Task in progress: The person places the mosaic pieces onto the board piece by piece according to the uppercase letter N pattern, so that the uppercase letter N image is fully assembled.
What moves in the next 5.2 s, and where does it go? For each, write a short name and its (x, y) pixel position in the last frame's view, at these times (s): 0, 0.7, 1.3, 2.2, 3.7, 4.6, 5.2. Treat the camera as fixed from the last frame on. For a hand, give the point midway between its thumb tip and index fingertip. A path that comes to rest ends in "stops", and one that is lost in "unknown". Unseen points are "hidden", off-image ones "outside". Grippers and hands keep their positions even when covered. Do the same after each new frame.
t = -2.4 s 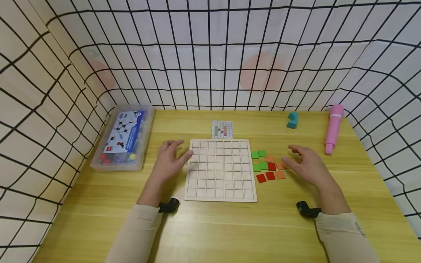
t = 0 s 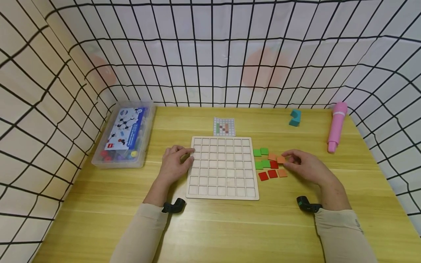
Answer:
orange square tile: (281, 160) (262, 156) (243, 155) (230, 155) stops
right hand: (284, 160) (266, 157) (247, 156) (234, 155) (262, 153) (276, 154) (280, 156)

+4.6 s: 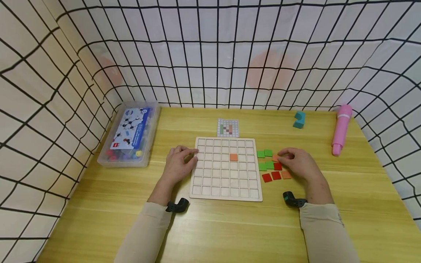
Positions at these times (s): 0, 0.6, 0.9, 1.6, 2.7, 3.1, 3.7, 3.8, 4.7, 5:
orange square tile: (276, 158) (277, 157) (277, 157) (277, 157) (276, 154) (272, 153) (261, 154) (258, 156) (242, 162) (237, 165)
right hand: (280, 156) (284, 157) (283, 158) (282, 158) (281, 155) (276, 154) (265, 156) (263, 157) (246, 163) (243, 166)

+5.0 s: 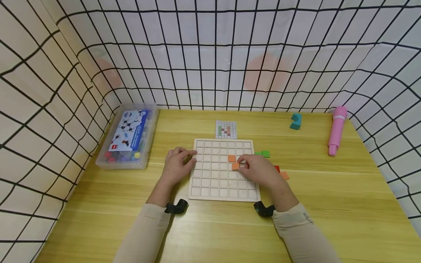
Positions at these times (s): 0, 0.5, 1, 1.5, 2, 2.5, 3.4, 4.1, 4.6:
right hand: (241, 167) (238, 166) (237, 166) (248, 163) (271, 164) (284, 169) (287, 176) stops

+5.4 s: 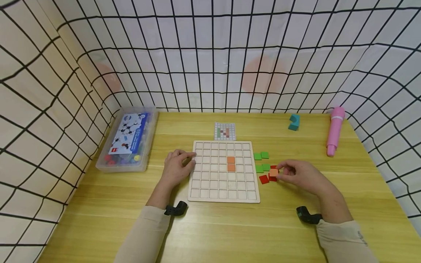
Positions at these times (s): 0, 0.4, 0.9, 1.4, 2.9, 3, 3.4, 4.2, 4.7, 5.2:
orange square tile: (274, 172) (263, 172) (249, 173) (240, 176) (232, 176) stops
right hand: (279, 174) (267, 173) (254, 174) (245, 177) (246, 175) (249, 175) (262, 171) (279, 169) stops

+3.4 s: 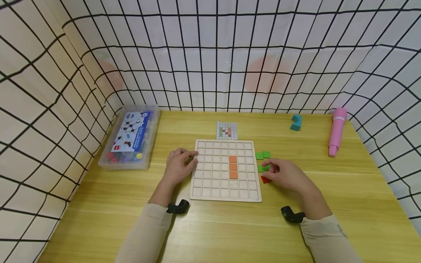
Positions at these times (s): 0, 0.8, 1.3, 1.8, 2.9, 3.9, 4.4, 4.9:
red square tile: (277, 167) (277, 167) (276, 169) (276, 168) (274, 167) (250, 177) (240, 182) (235, 183)
right hand: (264, 170) (281, 168) (280, 169) (281, 169) (278, 168) (257, 179) (246, 184) (240, 185)

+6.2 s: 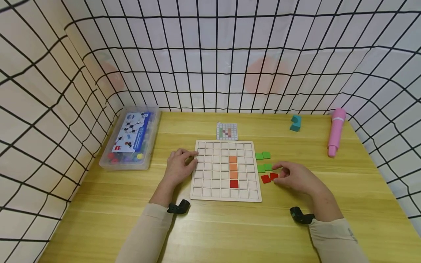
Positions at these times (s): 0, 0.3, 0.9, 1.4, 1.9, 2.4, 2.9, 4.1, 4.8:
red square tile: (274, 176) (274, 176) (274, 177) (274, 175) (265, 172) (250, 173) (236, 174) (225, 175) (225, 175)
right hand: (274, 175) (278, 175) (279, 178) (278, 177) (271, 174) (256, 174) (243, 177) (230, 176) (241, 174)

